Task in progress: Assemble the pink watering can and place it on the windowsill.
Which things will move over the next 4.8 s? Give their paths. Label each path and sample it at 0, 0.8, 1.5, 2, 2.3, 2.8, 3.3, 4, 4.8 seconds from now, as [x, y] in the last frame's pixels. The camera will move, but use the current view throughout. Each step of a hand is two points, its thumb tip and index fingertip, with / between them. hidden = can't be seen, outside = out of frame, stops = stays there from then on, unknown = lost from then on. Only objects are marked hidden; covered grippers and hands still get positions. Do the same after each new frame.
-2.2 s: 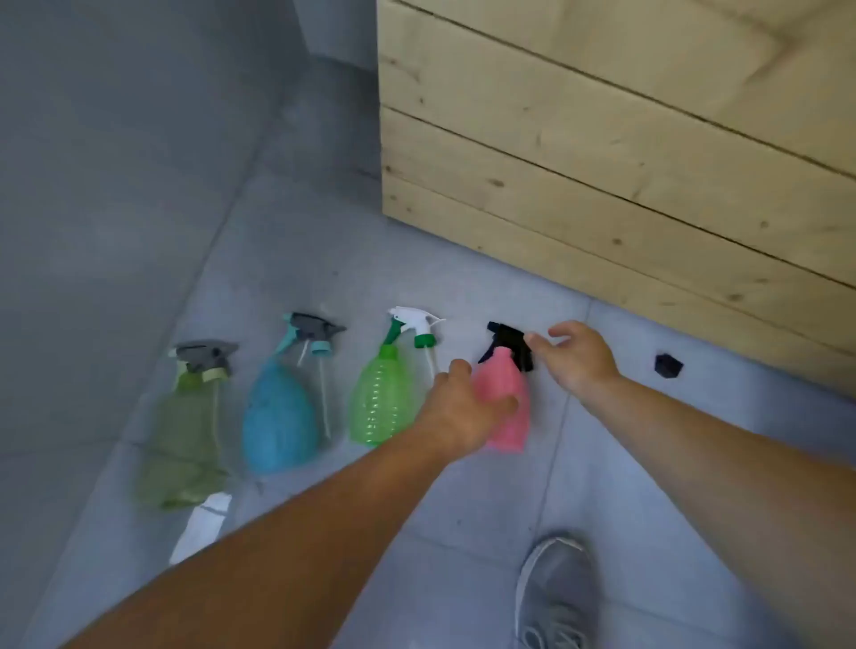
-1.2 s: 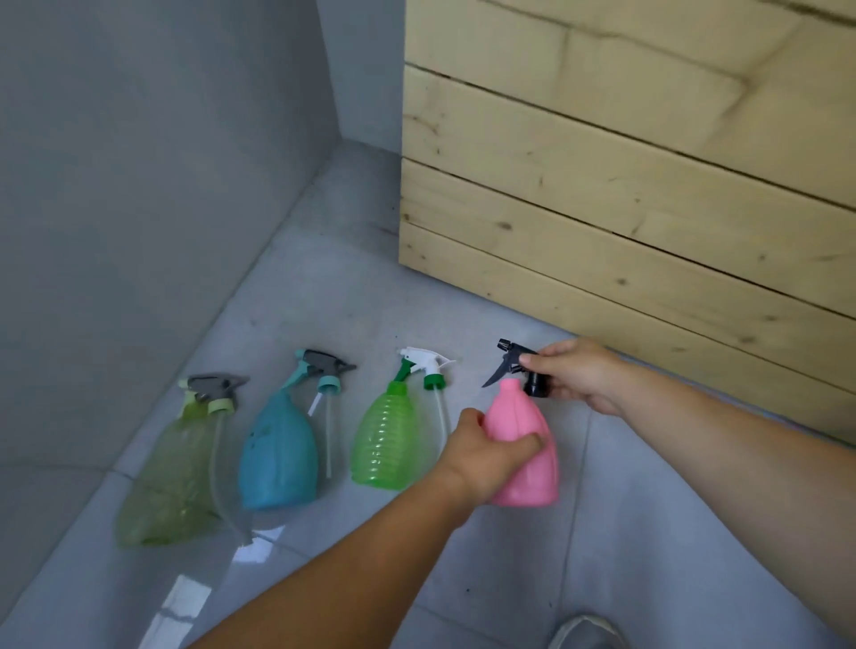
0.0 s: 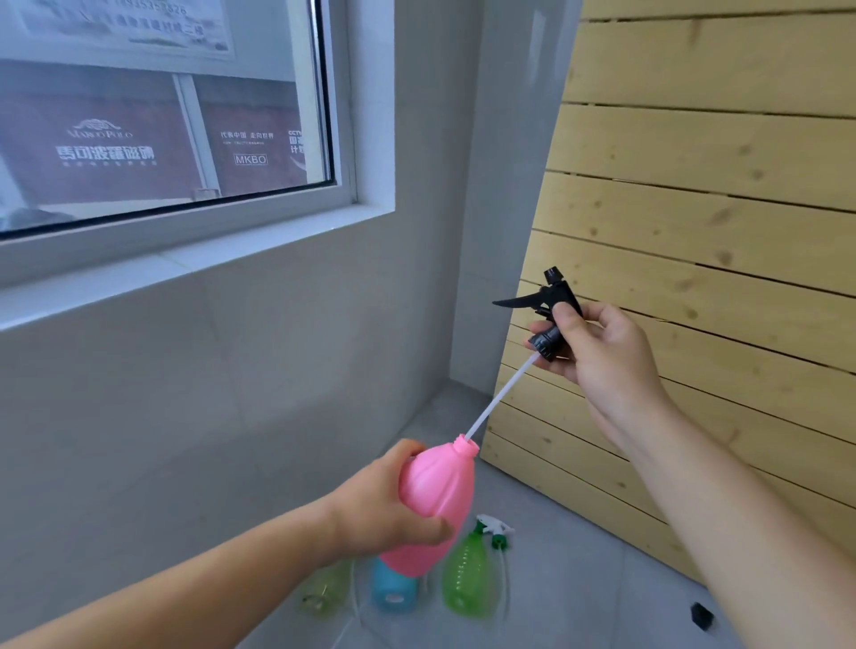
pink bottle body: [433, 502] [461, 476] [476, 461] [477, 447] [473, 422] [467, 424] [466, 423] [462, 418] [345, 184]
black spray head: [552, 306] [504, 371] [528, 368] [533, 370] [544, 373] [546, 369] [544, 356] [489, 318] [340, 91]
left hand: [448, 529]/[435, 460] [475, 484]/[468, 445] [497, 473]/[480, 434] [497, 471]/[469, 415] [498, 466]/[456, 375] [474, 427]/[445, 408] [462, 405]/[454, 410] [474, 437]/[463, 393] [352, 180]/[330, 160]
right hand: [561, 304]/[556, 315] [493, 409]/[491, 392] [510, 409]/[502, 390] [504, 395]/[509, 396] [502, 400]/[507, 395] [513, 391]/[515, 387] [527, 371]/[519, 377] [494, 349]/[493, 354] [361, 176]/[360, 157]

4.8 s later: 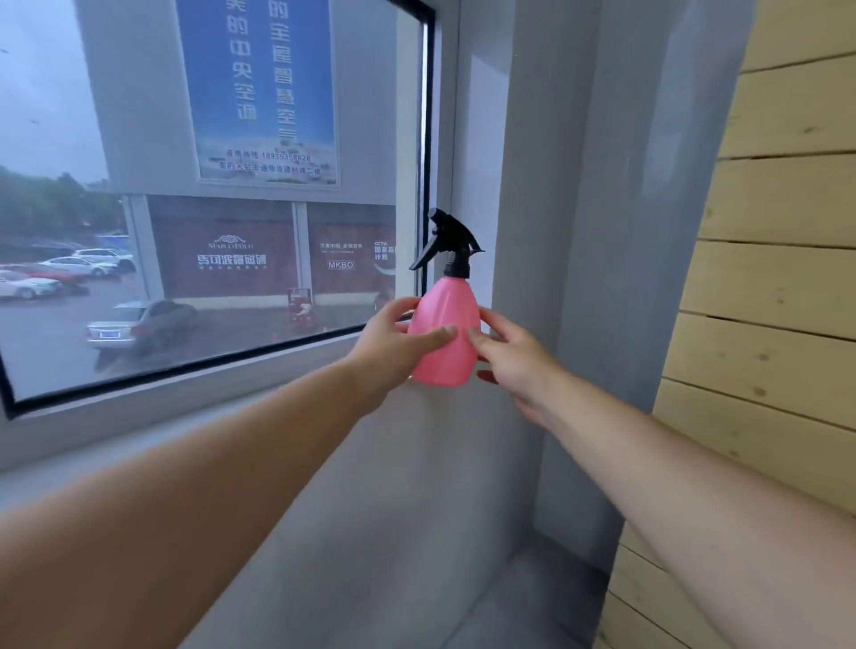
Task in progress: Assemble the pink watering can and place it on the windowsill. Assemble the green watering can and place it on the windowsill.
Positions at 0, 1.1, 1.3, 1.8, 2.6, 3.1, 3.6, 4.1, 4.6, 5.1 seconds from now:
pink bottle body: [445, 332] [420, 321] stops
black spray head: [451, 241] [415, 251] stops
white and green spray head: outside outside outside outside outside outside [645, 628] [690, 552] [636, 588] [656, 597]
left hand: [455, 332]/[429, 305] [418, 312]/[376, 292] [424, 322]/[388, 304] [546, 577]/[516, 553] outside outside outside outside outside outside
right hand: [464, 325]/[463, 303] [452, 327]/[464, 312] [484, 366]/[481, 360] [582, 599]/[578, 603] outside outside [642, 644]/[651, 644] [698, 582]/[703, 569] [647, 634]/[641, 621] outside/[630, 616]

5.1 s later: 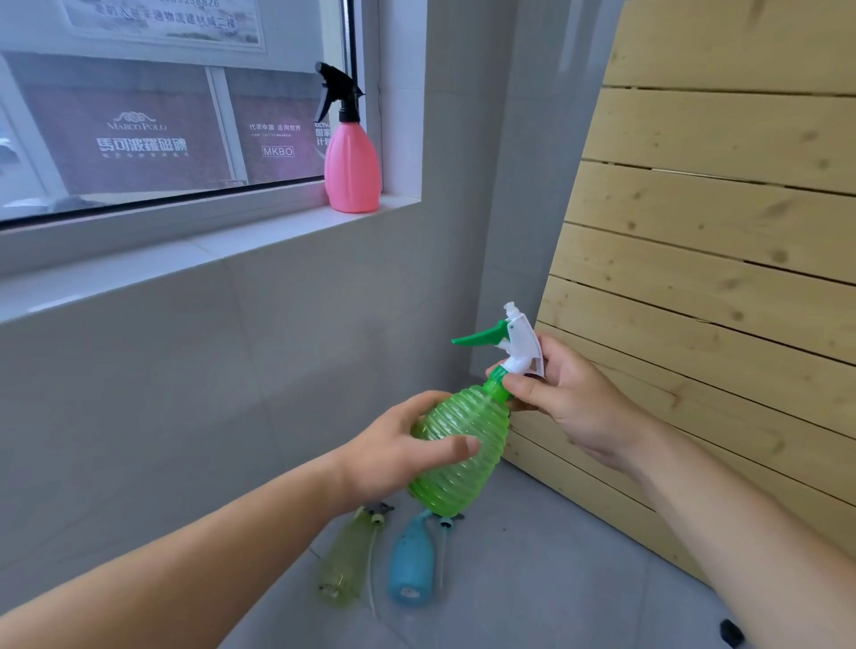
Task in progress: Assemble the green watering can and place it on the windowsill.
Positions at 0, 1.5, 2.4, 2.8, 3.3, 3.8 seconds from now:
green ribbed bottle body: [461, 447] [472, 444] [478, 452] [474, 449] [467, 449] [440, 366]
white and green spray head: [518, 343] [527, 342] [529, 343] [513, 341] [503, 350] [427, 252]
left hand: [473, 445]/[474, 414] [494, 443]/[482, 410] [488, 441]/[494, 420] [497, 437]/[488, 418] [496, 451]/[471, 424] [424, 345]/[432, 325]
right hand: [506, 376]/[495, 348] [509, 366]/[500, 359] [516, 379]/[502, 362] [508, 372]/[489, 360] [493, 385]/[485, 375] [450, 367]/[447, 323]

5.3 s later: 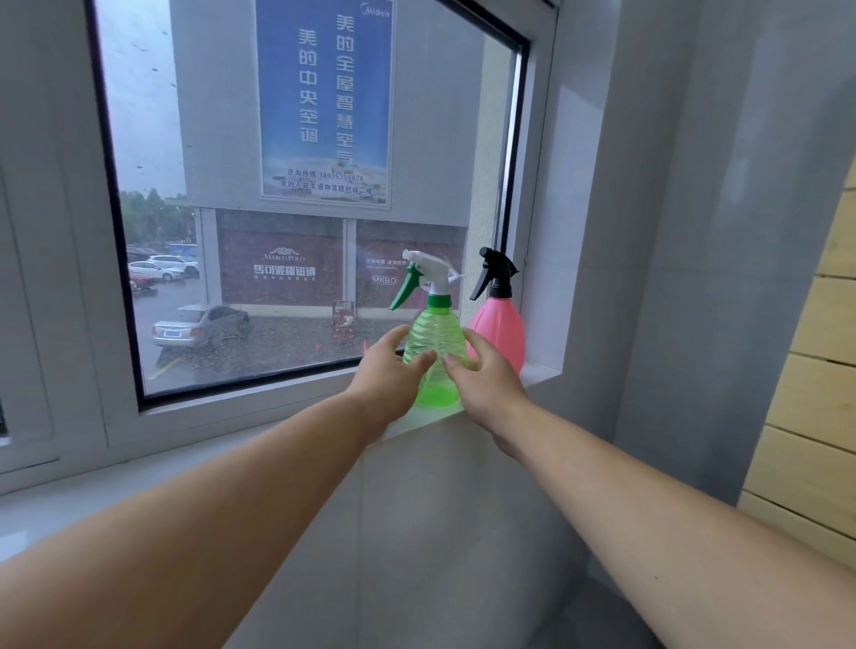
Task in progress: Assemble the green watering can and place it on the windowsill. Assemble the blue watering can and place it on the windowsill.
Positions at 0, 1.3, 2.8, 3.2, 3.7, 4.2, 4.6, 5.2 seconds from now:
grey and blue spray head: outside outside outside outside [847, 623] outside outside outside
left hand: [436, 351]/[420, 330] outside outside outside outside outside outside outside
right hand: [448, 351]/[461, 321] outside outside outside outside/[835, 641] outside outside outside

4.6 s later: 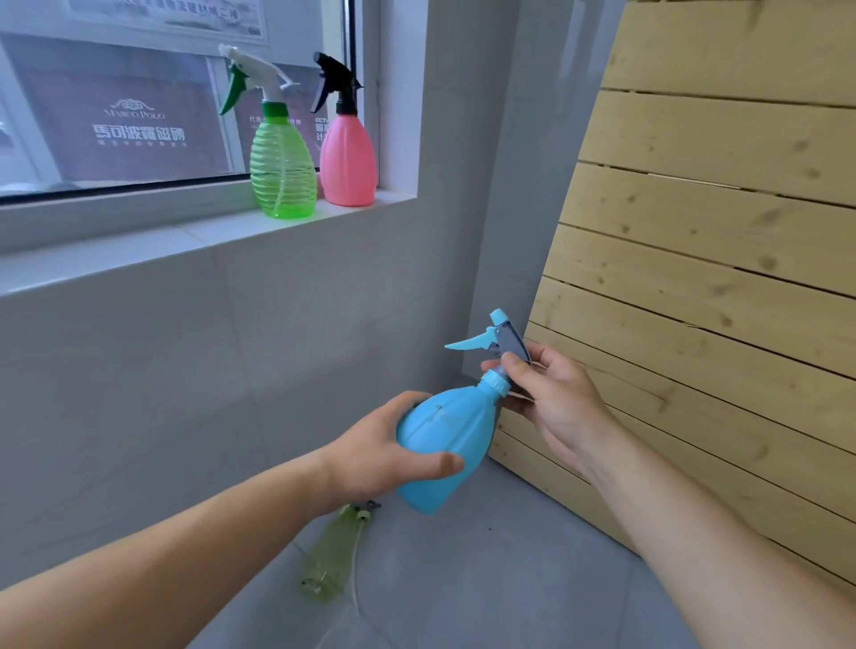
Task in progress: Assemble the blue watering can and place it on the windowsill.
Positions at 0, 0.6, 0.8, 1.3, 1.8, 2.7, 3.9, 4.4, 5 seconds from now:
blue bottle body: [445, 443] [441, 451] [447, 434] [441, 407] [442, 406] [449, 401] [457, 418] [458, 425] [452, 418]
grey and blue spray head: [503, 343] [505, 358] [504, 361] [512, 347] [516, 346] [528, 341] [521, 347] stops
left hand: [460, 465]/[448, 413] [453, 457]/[450, 425] [464, 463]/[440, 400] [455, 422]/[420, 361] [424, 370]/[405, 376] [470, 418]/[447, 387] [444, 381]/[460, 410] [453, 399]/[458, 416] [465, 412]/[439, 406]
right hand: [506, 357]/[500, 353] [491, 393]/[481, 370] [484, 382]/[482, 371] [488, 369]/[487, 364] [490, 367]/[488, 361] [506, 359]/[501, 356] [503, 367]/[499, 361] stops

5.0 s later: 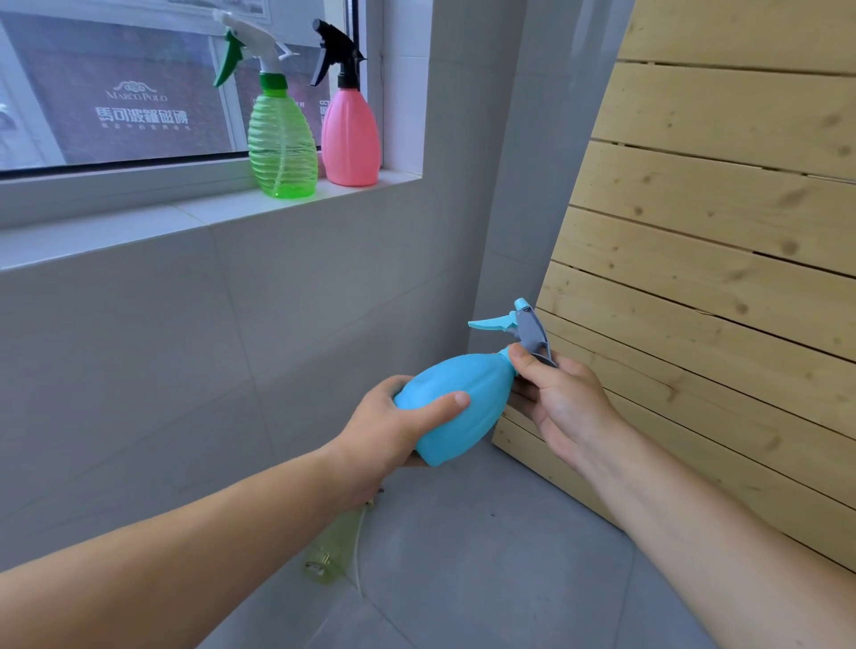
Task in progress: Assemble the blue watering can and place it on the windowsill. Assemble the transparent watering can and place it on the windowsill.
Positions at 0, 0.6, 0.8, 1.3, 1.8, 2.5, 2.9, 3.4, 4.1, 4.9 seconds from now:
blue bottle body: [456, 404] [461, 411] [460, 412] [437, 335] [303, 181] [208, 168] [209, 167] [196, 172] [196, 172] hidden
grey and blue spray head: [527, 331] [517, 316] [518, 316] [441, 208] outside [102, 5] [106, 8] outside hidden hidden
left hand: [470, 399]/[443, 392] [468, 401]/[467, 399] [469, 408]/[460, 395] [407, 323]/[420, 304] [244, 170]/[256, 147] [155, 165]/[168, 155] [157, 164]/[167, 155] [167, 195]/[162, 185] [329, 482]/[316, 475] [352, 526]/[327, 535]
right hand: [509, 350]/[501, 347] [507, 344]/[501, 342] [504, 346]/[498, 344] [448, 345]/[451, 301] [287, 172]/[298, 119] [189, 151]/[201, 110] [191, 152]/[210, 109] [301, 230]/[301, 223] [379, 449]/[384, 454] [362, 482]/[378, 482]

